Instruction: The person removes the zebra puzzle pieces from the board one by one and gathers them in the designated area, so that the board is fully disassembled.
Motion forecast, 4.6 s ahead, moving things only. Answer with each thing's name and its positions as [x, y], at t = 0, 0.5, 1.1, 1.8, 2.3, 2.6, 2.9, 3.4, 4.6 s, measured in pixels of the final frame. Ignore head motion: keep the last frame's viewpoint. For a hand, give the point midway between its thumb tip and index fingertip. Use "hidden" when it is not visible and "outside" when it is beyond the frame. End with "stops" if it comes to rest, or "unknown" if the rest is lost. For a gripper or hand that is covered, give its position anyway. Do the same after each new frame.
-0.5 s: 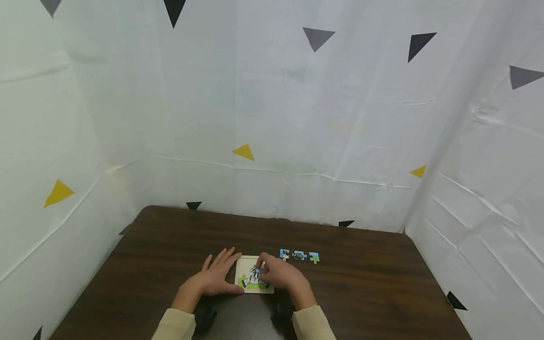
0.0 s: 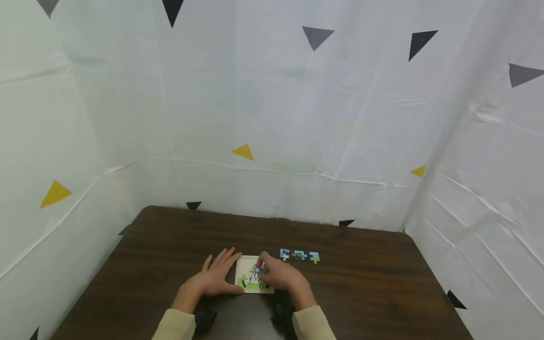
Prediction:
black-and-white striped puzzle piece: [254, 275] [255, 273] [255, 273] [256, 274] [263, 274] [272, 271] [290, 264] [305, 272] [300, 269]
right hand: [262, 267] [262, 267] [262, 265] [263, 266] [273, 267] [281, 264] [296, 260] [310, 265] [304, 265]

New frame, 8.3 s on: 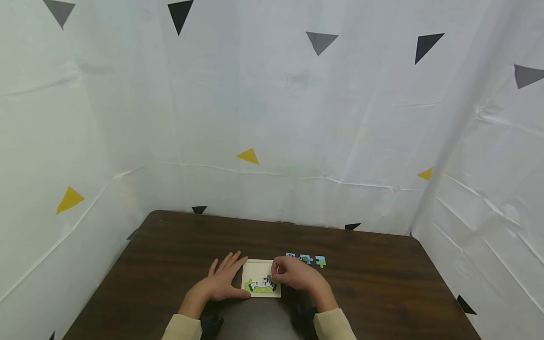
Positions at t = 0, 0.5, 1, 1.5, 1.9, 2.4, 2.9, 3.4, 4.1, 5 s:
blue and green zebra rump puzzle piece: [269, 279] [269, 279] [270, 279] [274, 271] [286, 269] [317, 263] [323, 274] stops
right hand: [275, 273] [272, 276] [273, 277] [278, 267] [291, 263] [320, 261] [328, 268] [326, 270] [325, 270] [305, 263]

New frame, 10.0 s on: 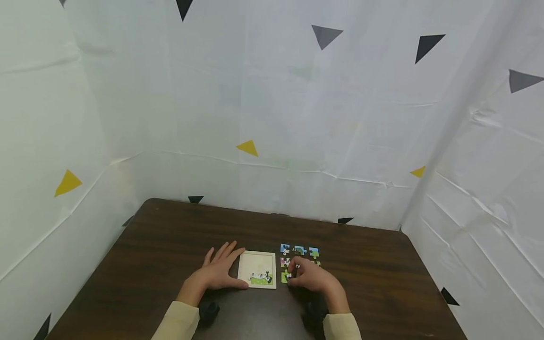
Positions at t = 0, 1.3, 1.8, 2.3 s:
right hand: [290, 273] [262, 275] stops

